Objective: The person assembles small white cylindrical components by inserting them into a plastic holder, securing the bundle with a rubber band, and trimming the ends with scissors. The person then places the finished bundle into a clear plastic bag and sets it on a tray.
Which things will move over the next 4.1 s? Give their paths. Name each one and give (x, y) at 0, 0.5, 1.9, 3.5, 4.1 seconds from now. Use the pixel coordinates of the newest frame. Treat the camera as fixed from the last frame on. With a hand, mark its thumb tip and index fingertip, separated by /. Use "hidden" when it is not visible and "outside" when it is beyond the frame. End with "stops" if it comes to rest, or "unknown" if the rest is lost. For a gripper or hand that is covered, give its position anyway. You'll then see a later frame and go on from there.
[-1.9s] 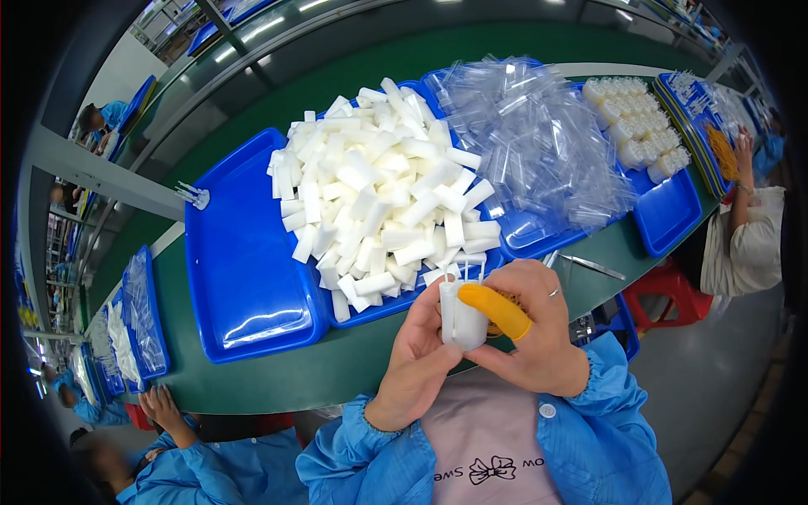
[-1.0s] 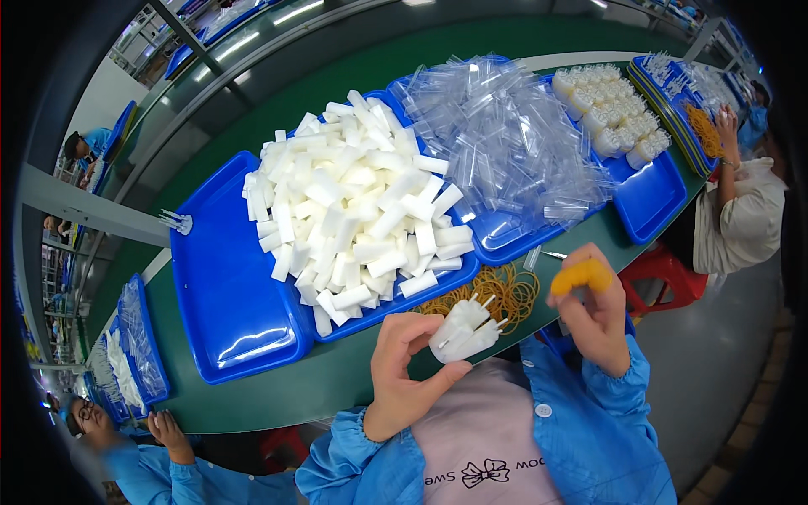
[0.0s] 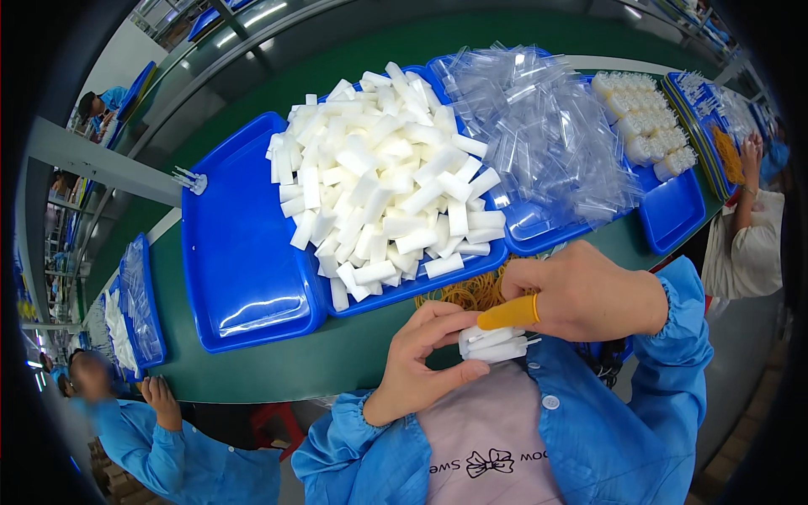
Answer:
white pronged holder with foam pieces: (492, 342) (485, 324) (474, 320) (462, 301) (471, 326)
clear plastic sleeve: hidden hidden (507, 300) (520, 280) (506, 314)
left hand: (485, 369)/(478, 315) (479, 357)/(466, 309) (461, 349)/(457, 308) (449, 338)/(424, 285) (456, 359)/(442, 316)
right hand: (527, 331)/(532, 313) (520, 307)/(496, 262) (517, 290)/(522, 212) (534, 288)/(539, 253) (513, 334)/(518, 306)

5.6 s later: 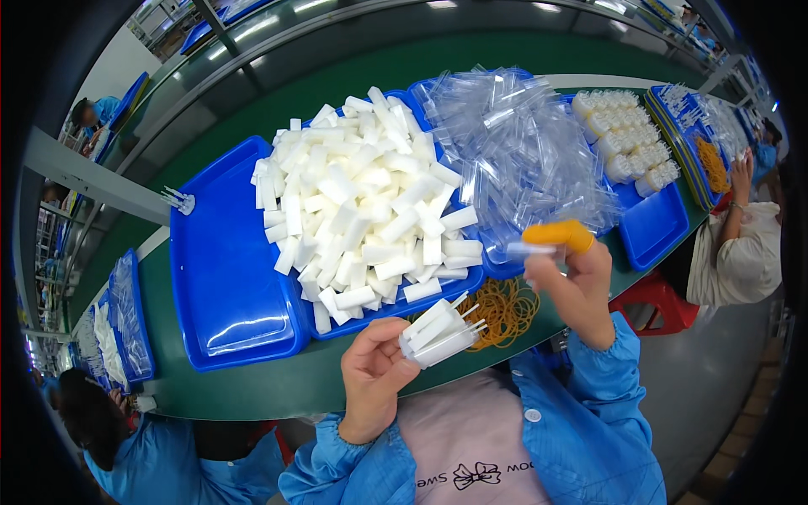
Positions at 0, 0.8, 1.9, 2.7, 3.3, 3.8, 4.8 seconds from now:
white pronged holder with foam pieces: (438, 333) (453, 341) (460, 346) (429, 319) (446, 330) (426, 324) (418, 332)
metal tweezers: (588, 282) (588, 282) (588, 282) (588, 282) (588, 282) (588, 282) (575, 266)
clear plastic sleeve: (530, 250) (488, 312) (483, 328) (483, 312) (468, 334) hidden hidden
clear plastic sleeve: hidden hidden hidden hidden hidden (538, 278) (560, 273)
left hand: (417, 367)/(404, 326) (445, 382)/(420, 349) (449, 387)/(452, 345) (415, 357)/(390, 308) (438, 368)/(413, 330) (401, 352)/(389, 317) (385, 356)/(381, 322)
right hand: (528, 264)/(528, 239) (492, 283)/(494, 289) (475, 306)/(481, 303) (500, 300)/(503, 278) (476, 332)/(483, 310) (519, 296)/(523, 267) (566, 288)/(570, 274)

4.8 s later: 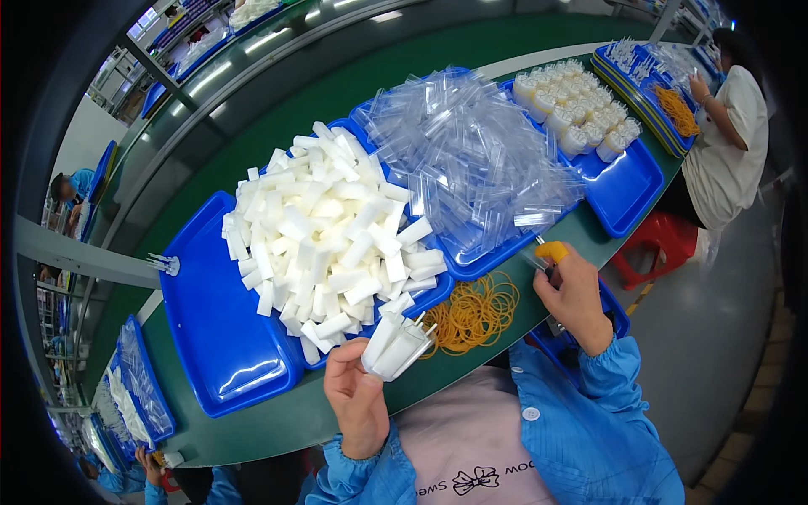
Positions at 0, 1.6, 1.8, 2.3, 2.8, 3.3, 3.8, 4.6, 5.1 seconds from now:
white pronged holder with foam pieces: (396, 347) (460, 358) (458, 356) (448, 348) (446, 338) (449, 356) (408, 330) (411, 340) (423, 344)
clear plastic sleeve: (533, 260) (498, 322) (492, 326) (492, 323) (487, 327) (468, 351) hidden hidden hidden
clear plastic sleeve: hidden hidden hidden hidden hidden hidden hidden (454, 254) (471, 289)
left hand: (367, 375)/(361, 343) (452, 392)/(434, 352) (450, 395)/(442, 358) (442, 377)/(418, 336) (429, 371)/(409, 331) (437, 386)/(419, 350) (395, 367)/(370, 329) (398, 376)/(373, 341) (422, 382)/(389, 359)
right hand: (542, 274)/(543, 259) (519, 322)/(498, 286) (515, 322)/(494, 296) (503, 330)/(487, 297) (503, 333)/(506, 303) (482, 363)/(484, 341) (465, 259)/(443, 250) (474, 249)/(461, 232) (493, 269)/(479, 254)

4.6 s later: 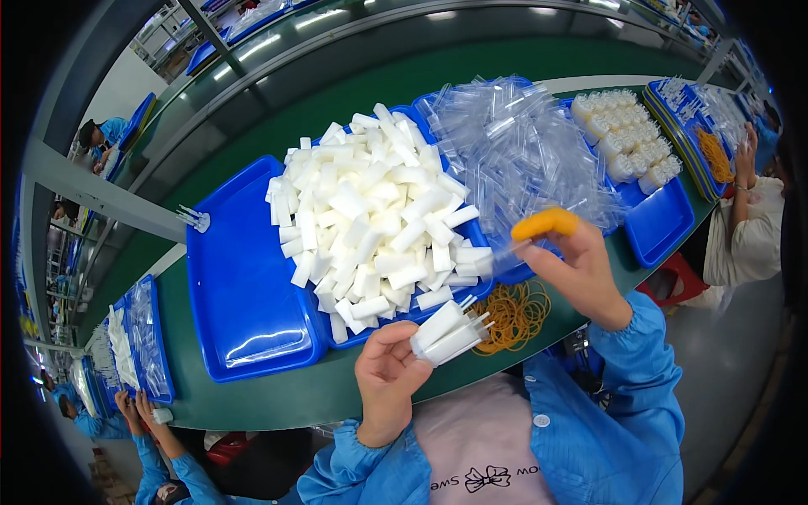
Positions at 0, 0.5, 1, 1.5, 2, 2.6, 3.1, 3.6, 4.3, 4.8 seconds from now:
white pronged holder with foam pieces: (448, 333) (460, 338) (468, 342) (480, 350) (490, 360) (477, 351) (467, 338) (470, 333) (452, 330) (454, 343)
clear plastic sleeve: (508, 255) (520, 291) (513, 311) (511, 323) (509, 344) (478, 350) hidden hidden hidden hidden
left hand: (429, 367)/(410, 329) (450, 376)/(425, 348) (452, 381)/(433, 356) (463, 386)/(473, 356) (473, 365)/(494, 331) (455, 346)/(485, 321) (447, 340)/(473, 314) (455, 337)/(481, 311) (425, 342)/(426, 301) (466, 388)/(421, 335)
right hand: (527, 253)/(517, 235) (544, 275)/(532, 259) (534, 296)/(520, 285) (526, 312)/(513, 298) (529, 334)/(509, 310) (475, 379)/(464, 325) (478, 373)/(480, 307) (477, 370)/(472, 307) (504, 208)/(492, 195) (515, 317)/(522, 265)

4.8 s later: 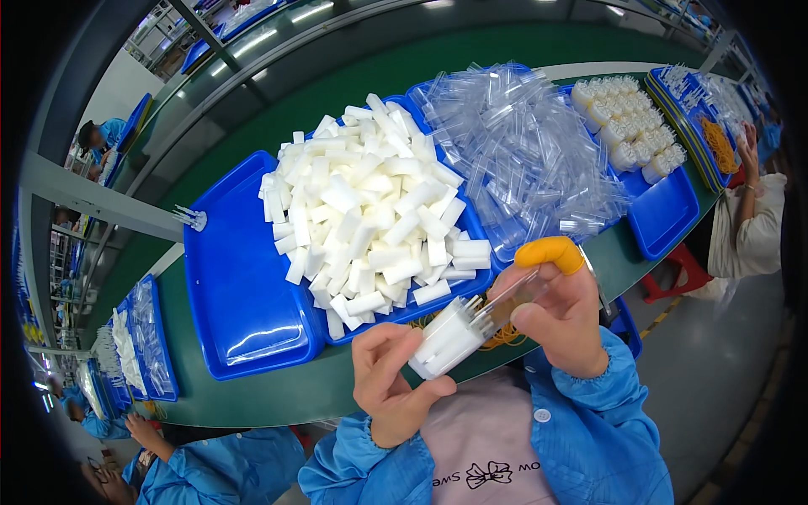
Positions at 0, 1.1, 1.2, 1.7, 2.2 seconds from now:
white pronged holder with foam pieces: (448, 341) (463, 350) (466, 352) (474, 348) (471, 356)
clear plastic sleeve: (508, 300) (509, 332) (509, 334) (492, 318) (471, 339)
left hand: (462, 386)/(415, 332) (472, 394)/(453, 354) (471, 394)/(458, 357) (453, 368)/(476, 306) (456, 344)/(490, 324)
right hand: (510, 315)/(518, 261) (510, 355)/(527, 295) (508, 356)/(526, 297) (499, 337)/(494, 283) (474, 389)/(457, 301)

